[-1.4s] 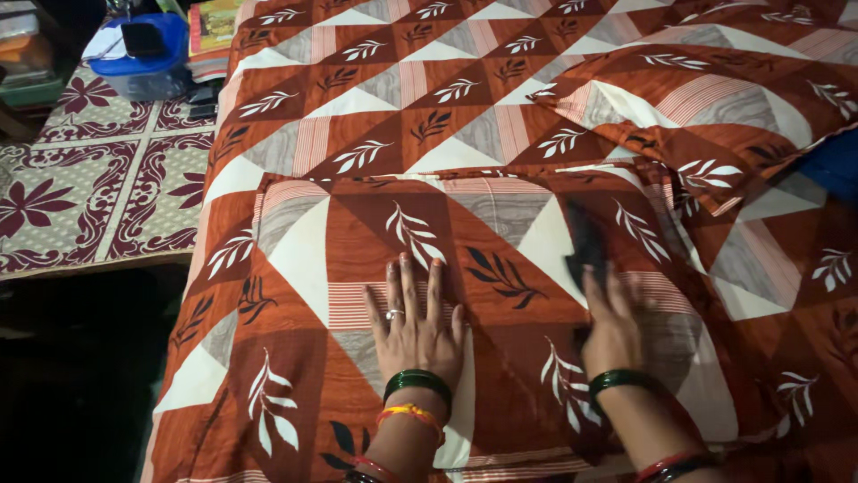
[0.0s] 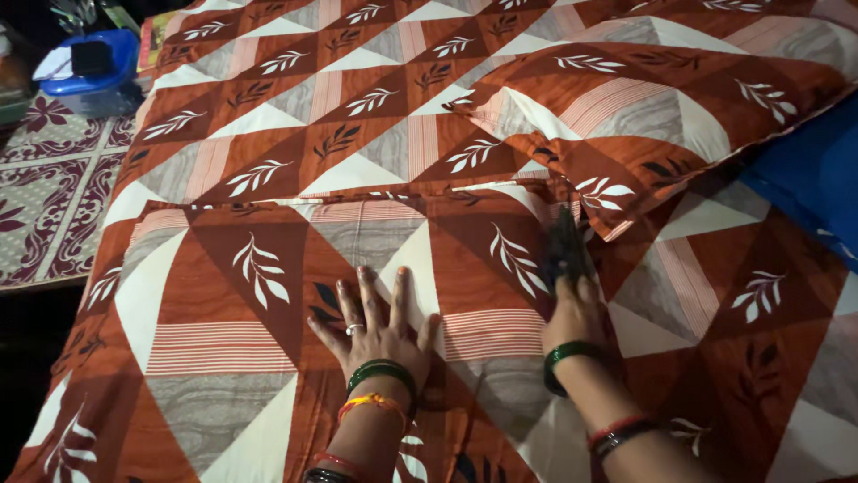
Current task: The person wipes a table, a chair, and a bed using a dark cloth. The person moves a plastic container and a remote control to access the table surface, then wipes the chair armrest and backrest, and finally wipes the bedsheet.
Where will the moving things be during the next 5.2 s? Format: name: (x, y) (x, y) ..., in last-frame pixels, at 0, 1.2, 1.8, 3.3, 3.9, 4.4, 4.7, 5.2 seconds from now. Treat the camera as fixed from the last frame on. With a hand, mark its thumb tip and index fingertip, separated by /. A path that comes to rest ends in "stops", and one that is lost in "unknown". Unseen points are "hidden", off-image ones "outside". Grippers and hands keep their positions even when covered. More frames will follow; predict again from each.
dark cloth: (567, 248) (508, 247) (570, 228) (264, 380) outside outside (253, 397) (270, 372)
rust-red leaf-patterned pillow: (643, 114) (643, 114) (674, 125) (511, 263) (359, 407) (394, 338) (344, 404) (344, 404)
left hand: (438, 311)/(399, 261) (444, 279)/(425, 244) (534, 215)/(502, 220) (272, 172)/(284, 191) (213, 277)/(217, 289) (193, 337)/(184, 348) (174, 352)/(161, 344) (273, 407)/(239, 325)
right hand: (559, 304)/(552, 262) (545, 235)/(520, 228) (640, 208)/(572, 188) (305, 287)/(328, 256) outside outside (275, 455)/(313, 386) (346, 425)/(285, 373)

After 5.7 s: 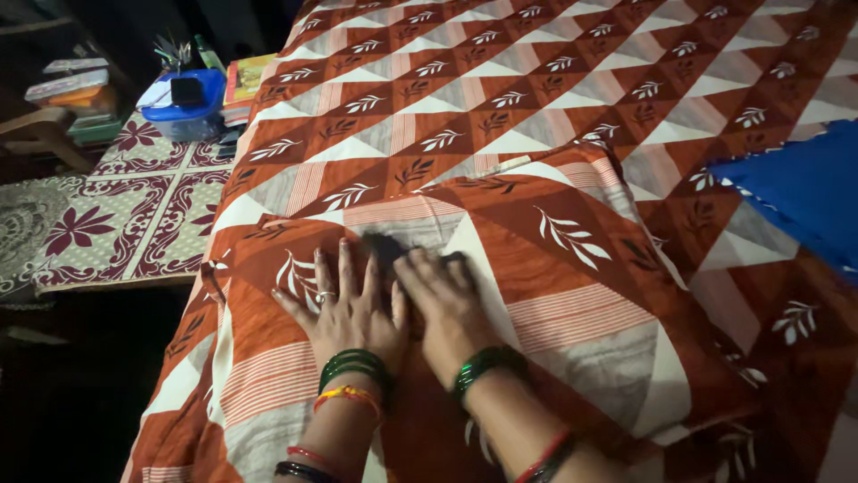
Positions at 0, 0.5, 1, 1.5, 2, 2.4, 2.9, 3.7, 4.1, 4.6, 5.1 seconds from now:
dark cloth: (391, 255) (554, 196) (549, 197) (477, 205) (532, 178) (455, 205) (431, 218) (302, 260) (367, 220) (230, 336) (299, 336)
left hand: (399, 288)/(374, 246) (388, 272)/(366, 226) (410, 254)/(381, 218) (439, 236)/(418, 202) (438, 239)/(414, 203) (430, 248)/(406, 211) (348, 264)/(333, 234) (316, 274)/(290, 256) (279, 297)/(287, 309) (277, 332)/(282, 313) (299, 344)/(286, 308)
right hand: (440, 305)/(405, 262) (561, 248)/(565, 198) (590, 234)/(570, 199) (522, 215)/(492, 197) (547, 204)/(538, 189) (505, 221)/(479, 207) (449, 236)/(439, 222) (347, 285)/(316, 250) (390, 254)/(376, 218) (308, 351)/(253, 321) (339, 387)/(301, 363)

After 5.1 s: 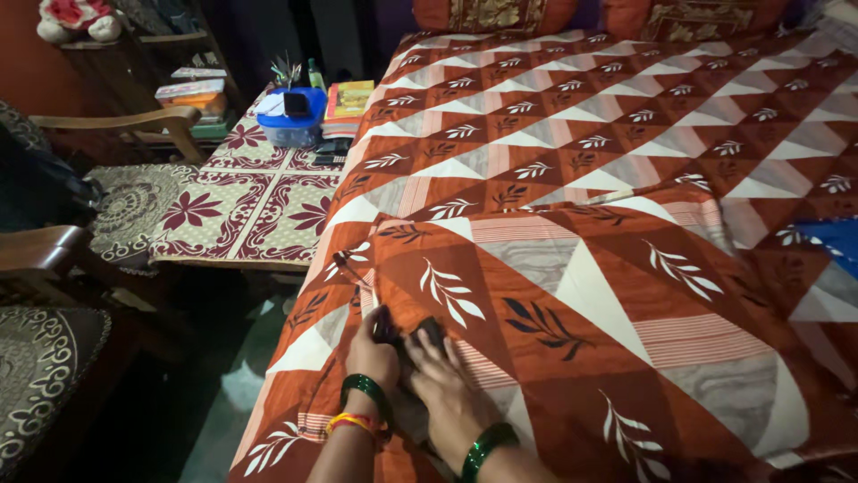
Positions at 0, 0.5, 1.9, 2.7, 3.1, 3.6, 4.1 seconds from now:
dark cloth: (406, 335) (479, 323) (632, 314) (522, 341) (504, 345) (481, 346) (464, 307)
left hand: (388, 344)/(377, 310) (471, 336)/(460, 282) (555, 333)/(536, 284) (490, 376)/(481, 322) (480, 378)/(465, 322) (409, 367)/(385, 329) (354, 372)/(343, 356)
right hand: (438, 387)/(406, 360) (515, 380)/(485, 355) (630, 389)/(612, 333) (572, 431)/(530, 367) (514, 442)/(496, 370) (486, 437)/(464, 371) (476, 386)/(468, 319)

